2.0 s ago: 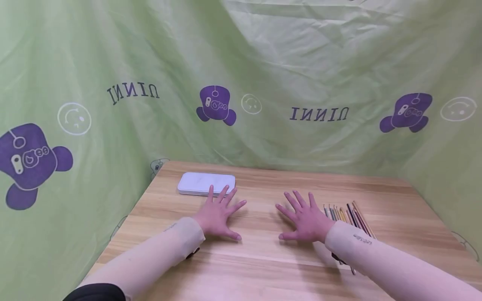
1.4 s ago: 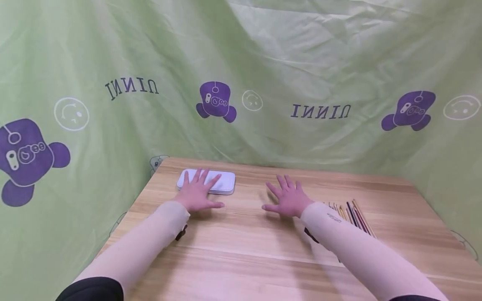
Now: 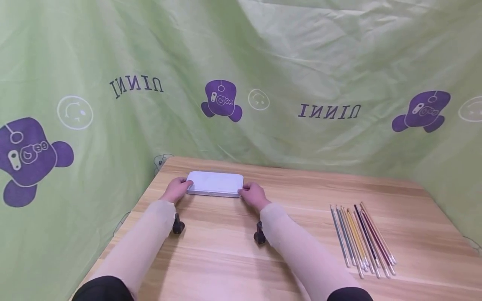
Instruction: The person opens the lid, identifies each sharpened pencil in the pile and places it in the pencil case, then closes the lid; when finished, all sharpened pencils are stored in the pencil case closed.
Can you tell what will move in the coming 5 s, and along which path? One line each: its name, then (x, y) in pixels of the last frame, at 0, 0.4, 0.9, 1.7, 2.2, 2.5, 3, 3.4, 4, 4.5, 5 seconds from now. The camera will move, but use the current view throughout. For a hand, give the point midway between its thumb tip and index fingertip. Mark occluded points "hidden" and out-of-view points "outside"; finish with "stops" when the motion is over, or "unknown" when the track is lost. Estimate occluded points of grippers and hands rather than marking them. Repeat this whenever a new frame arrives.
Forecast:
pale lavender pencil case: (215, 184) (222, 191) (240, 205) (267, 217) (271, 218) (272, 218) stops
left hand: (188, 181) (193, 190) (213, 204) (238, 217) (243, 211) (247, 216) (248, 218) (249, 219) stops
right hand: (240, 191) (249, 199) (271, 216) (301, 230) (306, 233) (290, 238) (280, 230) (278, 229) (279, 236) (279, 224) (272, 215)

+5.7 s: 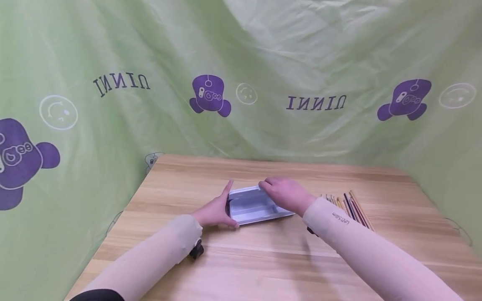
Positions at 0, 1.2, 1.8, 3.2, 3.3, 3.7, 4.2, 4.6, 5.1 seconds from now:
green pencil: (331, 222) (331, 222) (331, 222) (331, 222) (331, 222) (328, 222) (327, 222) (321, 206) (295, 200)
left hand: (235, 203) (238, 213) (241, 208) (237, 209) unknown
right hand: (266, 188) (266, 173) (307, 179) (333, 204) (332, 205) (326, 209) (323, 212) (314, 198) (285, 196)

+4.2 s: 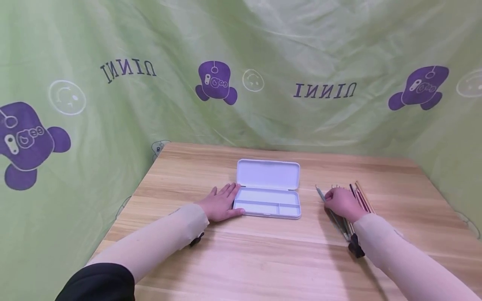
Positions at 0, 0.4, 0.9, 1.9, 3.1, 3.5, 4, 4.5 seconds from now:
green pencil: (331, 212) (324, 195) (300, 190) (267, 201) (268, 197) stops
right hand: (328, 203) (319, 189) (290, 186) (260, 200) (333, 188) (338, 198) (334, 197) (332, 201)

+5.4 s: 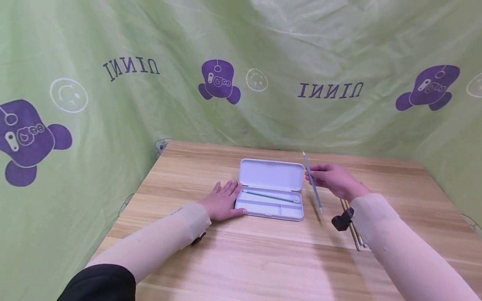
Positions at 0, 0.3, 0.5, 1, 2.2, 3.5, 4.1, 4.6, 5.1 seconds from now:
green pencil: (313, 181) (295, 180) (283, 182) (274, 190) (269, 197) stops
right hand: (310, 172) (288, 172) (277, 176) (264, 189) (268, 197) (340, 190) (361, 191) (372, 198) (366, 202)

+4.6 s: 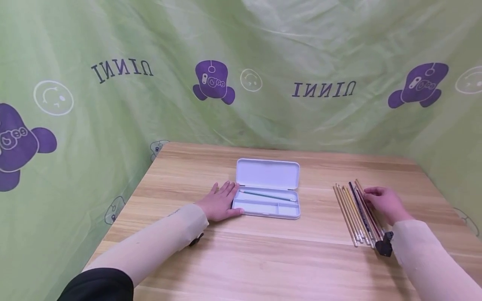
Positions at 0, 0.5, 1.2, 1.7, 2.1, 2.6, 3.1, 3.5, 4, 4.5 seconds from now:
red pencil: (368, 214) (368, 215) (366, 210) (353, 192) (314, 180) (279, 186) (270, 188) (266, 192) (267, 196) (267, 196)
right hand: (368, 195) (362, 200) (360, 198) (344, 176) (305, 170) (267, 180) (258, 186) (258, 191) (271, 186) (310, 177)

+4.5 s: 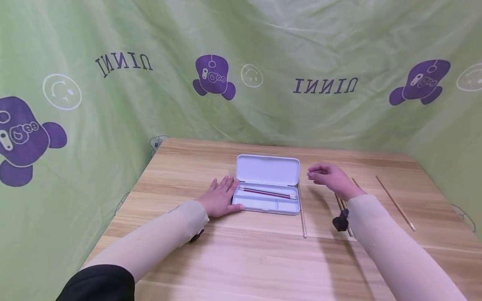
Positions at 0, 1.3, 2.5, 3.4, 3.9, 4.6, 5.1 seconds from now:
yellow pencil: hidden (350, 212) (350, 212) (350, 212) (350, 217) (315, 175) (289, 179)
right hand: (310, 174) (359, 195) (357, 201) unknown

